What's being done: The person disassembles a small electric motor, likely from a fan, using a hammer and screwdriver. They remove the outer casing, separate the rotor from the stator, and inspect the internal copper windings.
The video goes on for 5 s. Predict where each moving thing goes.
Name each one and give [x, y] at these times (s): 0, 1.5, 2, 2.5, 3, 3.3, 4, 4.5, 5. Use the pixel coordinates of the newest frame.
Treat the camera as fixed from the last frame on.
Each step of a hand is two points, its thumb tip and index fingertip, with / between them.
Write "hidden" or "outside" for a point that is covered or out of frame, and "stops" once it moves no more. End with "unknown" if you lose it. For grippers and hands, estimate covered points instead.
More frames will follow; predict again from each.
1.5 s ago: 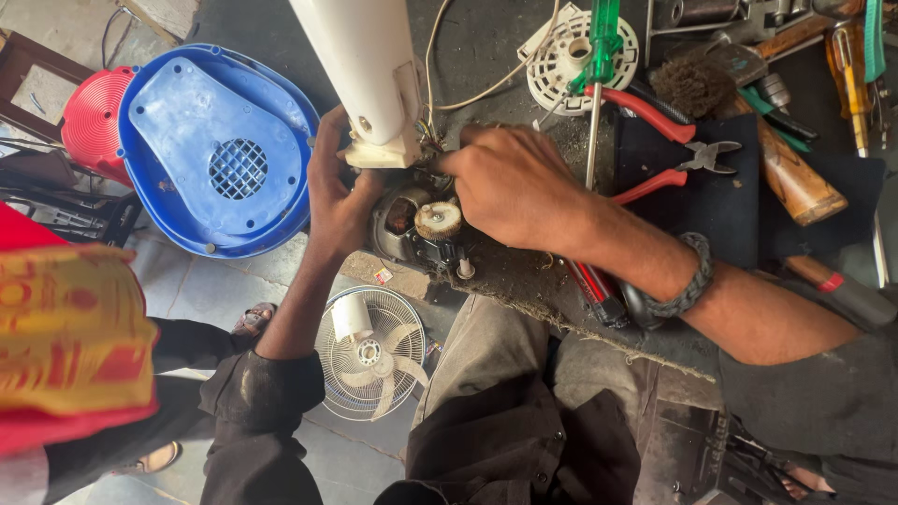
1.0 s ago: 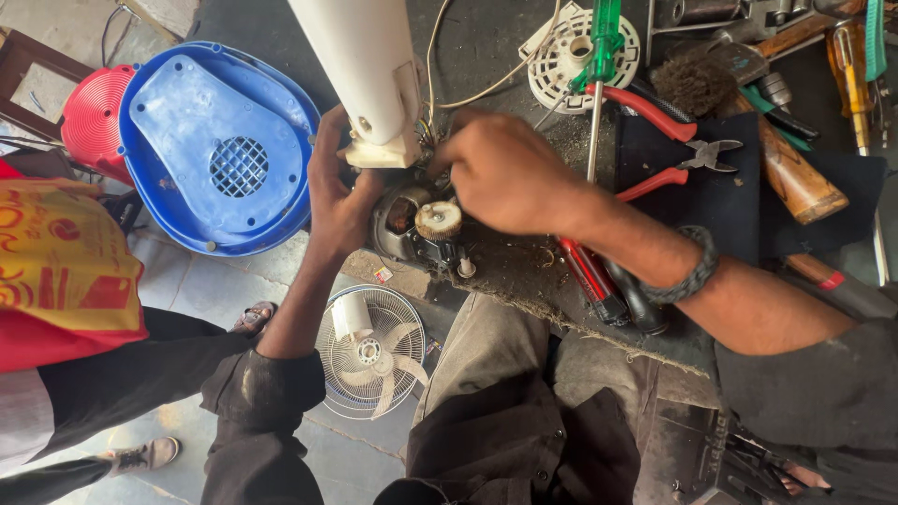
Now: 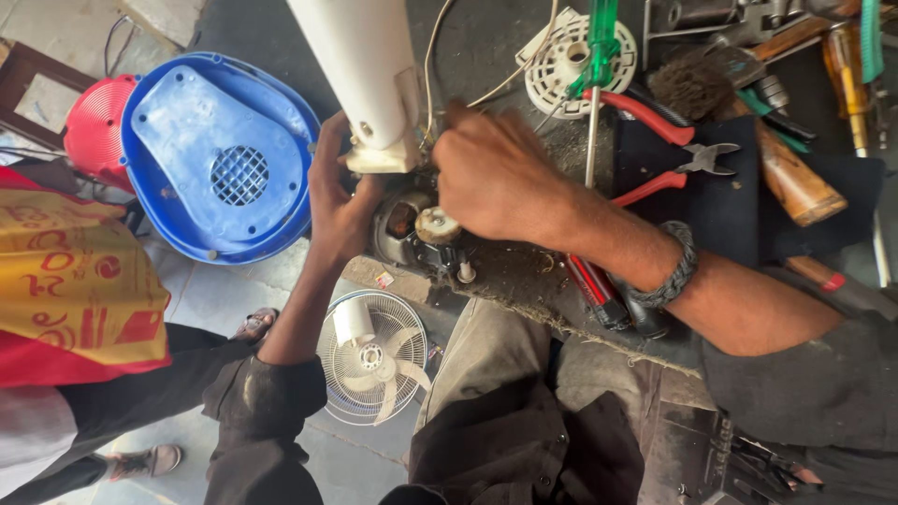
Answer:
metal fan motor with copper windings: [424, 233] [421, 231] [418, 232] [416, 230] [419, 233] [416, 234] [418, 232] [416, 204] [417, 198]
white plastic fan stand: [365, 67] [359, 75] [361, 77] [358, 84] [367, 83] [361, 87] [368, 88] [413, 64] [423, 65]
left hand: [380, 172]/[366, 109] [376, 179]/[363, 118] [373, 174]/[361, 112] [370, 176]/[358, 111] [374, 174]/[359, 115] [368, 177]/[356, 116] [371, 174]/[363, 113] [388, 142]/[387, 87] [397, 132]/[390, 87]
right hand: [463, 165]/[473, 177] [438, 163]/[445, 168] [432, 186]/[457, 168] [446, 187]/[458, 177] [445, 188]/[466, 160] [442, 187]/[458, 168] [514, 182]/[539, 158] [424, 279]/[415, 165] [423, 248]/[418, 149]

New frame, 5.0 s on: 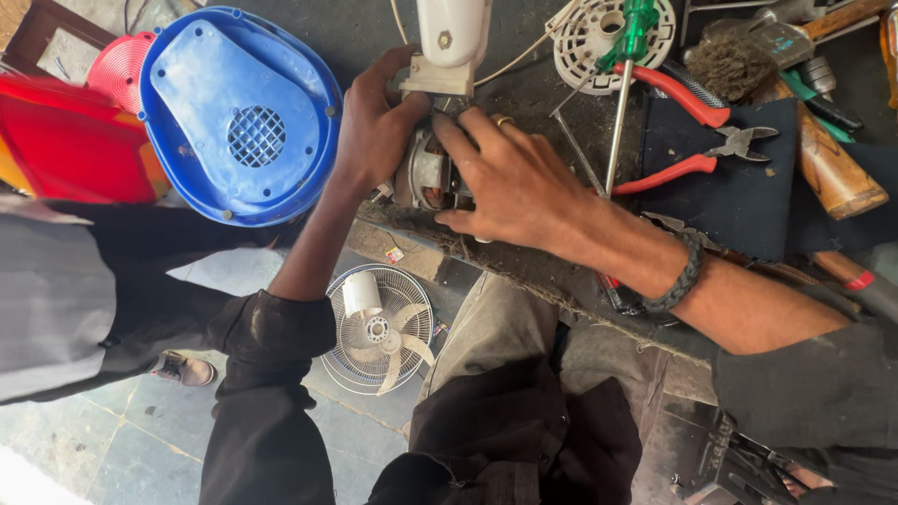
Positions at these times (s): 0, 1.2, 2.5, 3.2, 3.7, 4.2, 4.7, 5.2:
metal fan motor with copper windings: [438, 171] [435, 173] [443, 161] [445, 164] [446, 163] [448, 164] [449, 174] [500, 164]
white plastic fan stand: [452, 28] [459, 36] [448, 54] [448, 56] [447, 59] [446, 61] [447, 64] [492, 63]
left hand: [420, 100]/[415, 51] [430, 99]/[424, 46] [426, 102]/[424, 59] [427, 104]/[425, 61] [428, 107]/[427, 62] [428, 107]/[425, 62] [429, 110]/[427, 65] [434, 118]/[436, 69]
right hand: [441, 223]/[442, 118] [429, 222]/[445, 125] [445, 213]/[475, 125] [450, 219]/[476, 135] [445, 208]/[489, 134] [456, 222]/[483, 133] [482, 226]/[463, 122] [513, 225]/[517, 101]

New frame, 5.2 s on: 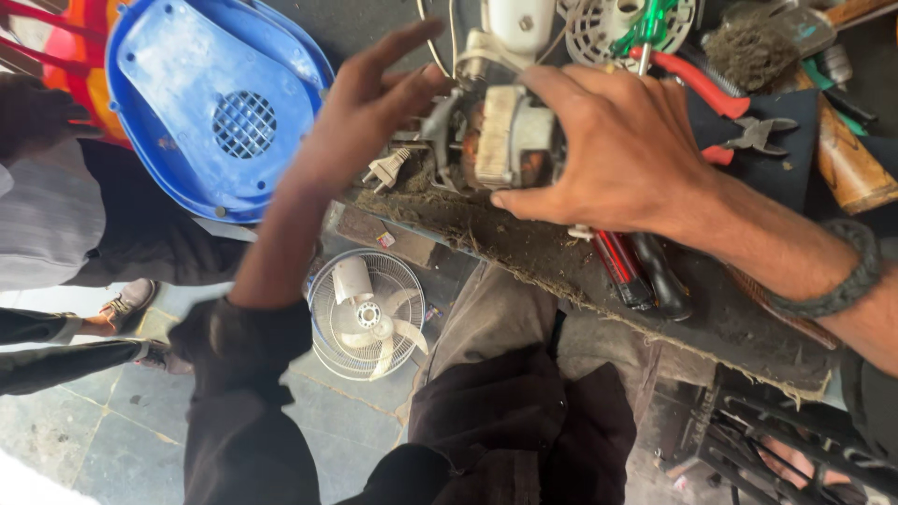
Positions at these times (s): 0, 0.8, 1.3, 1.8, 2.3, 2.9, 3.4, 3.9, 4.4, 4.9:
metal fan motor with copper windings: [502, 137] [487, 131] [490, 155] [490, 157] [492, 156] [494, 159] [502, 153] [501, 157] [510, 163] [507, 155]
left hand: [432, 88]/[430, 35] [428, 134]/[385, 117] [459, 141]/[366, 117] [457, 144]/[383, 119] [460, 140]/[388, 113] [460, 140]/[391, 116] [462, 141]/[396, 113] [464, 145]/[395, 113] [464, 145]/[396, 111] [460, 144]/[390, 104]
right hand: [515, 201]/[520, 70] [492, 192]/[519, 71] [494, 219]/[519, 106] [501, 214]/[517, 110] [500, 210]/[513, 104] [499, 217]/[518, 108] [506, 210]/[521, 79] [508, 219]/[536, 122] [509, 198]/[534, 147] [499, 213]/[537, 119]

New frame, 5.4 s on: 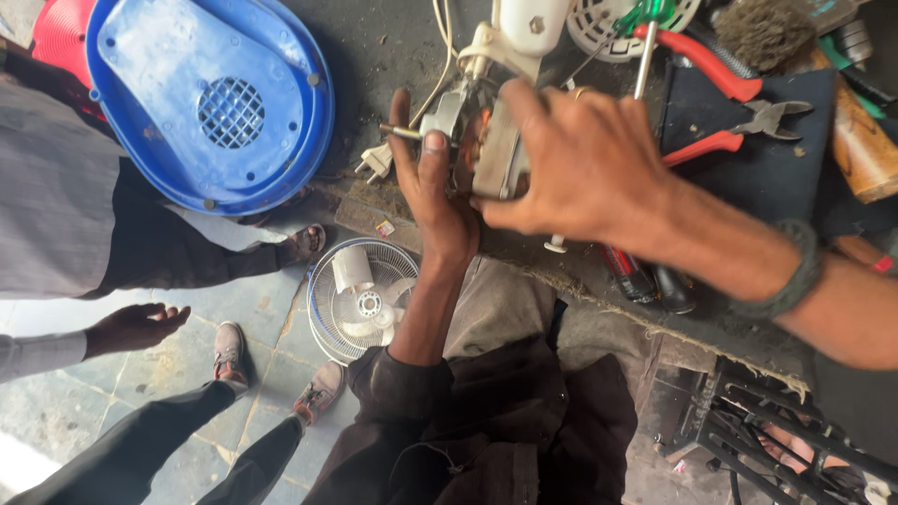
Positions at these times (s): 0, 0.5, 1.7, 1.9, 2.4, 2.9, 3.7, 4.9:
metal fan motor with copper windings: [488, 143] [494, 141] [513, 155] [513, 158] [519, 156] [514, 153] [506, 156] [491, 155]
brown-handled combination pliers: [735, 254] [735, 254] [735, 254] [735, 254] [724, 182] [650, 78] [588, 101] [743, 120]
left hand: [432, 141]/[404, 94] [491, 160]/[410, 86] [499, 162]/[413, 89] [500, 164]/[414, 92] [510, 178]/[410, 84] [500, 175]/[404, 84] [494, 172]/[398, 89] [468, 166]/[390, 89]
right hand: [489, 206]/[517, 101] [486, 215]/[521, 99] [728, 301]/[768, 229] [756, 305]/[761, 230] [791, 261]/[765, 168] [741, 74]/[663, 39] [668, 56]/[644, 35] [695, 167]/[761, 86]

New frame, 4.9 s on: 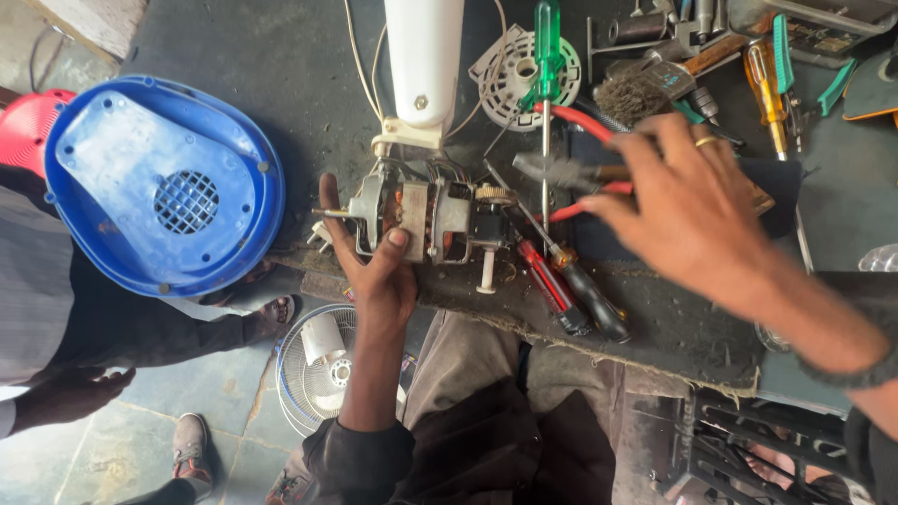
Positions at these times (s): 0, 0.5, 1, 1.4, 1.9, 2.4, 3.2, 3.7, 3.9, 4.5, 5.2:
brown-handled combination pliers: [603, 175] [634, 214] stops
left hand: [400, 233]/[328, 175] [387, 230]/[329, 175] [390, 218]/[342, 174] [389, 221]/[343, 177] [389, 221]/[344, 177] [386, 223]/[343, 181] [385, 225]/[340, 178] [390, 223]/[341, 178] [383, 222]/[340, 181] [392, 223]/[337, 181] [392, 222]/[332, 180]
right hand: [586, 211]/[620, 146] [436, 271]/[441, 162] [457, 268]/[458, 161] [460, 269]/[461, 165] [460, 275]/[468, 172] [466, 272]/[473, 185] [475, 272]/[484, 193] [482, 273]/[479, 188] [473, 275]/[472, 185] [449, 267]/[424, 169] [458, 276]/[437, 167]

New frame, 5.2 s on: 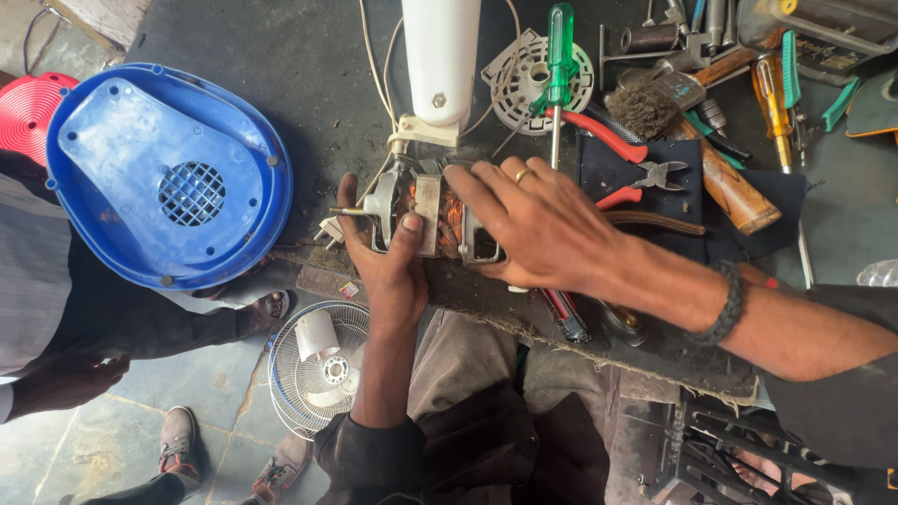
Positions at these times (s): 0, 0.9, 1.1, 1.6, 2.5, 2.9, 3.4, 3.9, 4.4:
metal fan motor with copper windings: [432, 215] [437, 212] [438, 209] [435, 211] [437, 202] [434, 205] [434, 208] [436, 205] [425, 195]
left hand: [412, 220]/[350, 176] [408, 214]/[352, 169] [408, 211]/[352, 170] [414, 217]/[359, 174] [415, 207]/[355, 173] [412, 208]/[355, 173] [390, 212]/[350, 173] [391, 207]/[358, 174] [402, 264]/[304, 186]
right hand: [472, 277]/[459, 167] [497, 281]/[495, 161] [504, 270]/[496, 168] [454, 283]/[463, 154] [480, 265]/[473, 154] [467, 270]/[473, 153] [503, 269]/[519, 138] [489, 239]/[504, 176] [409, 231]/[449, 144]

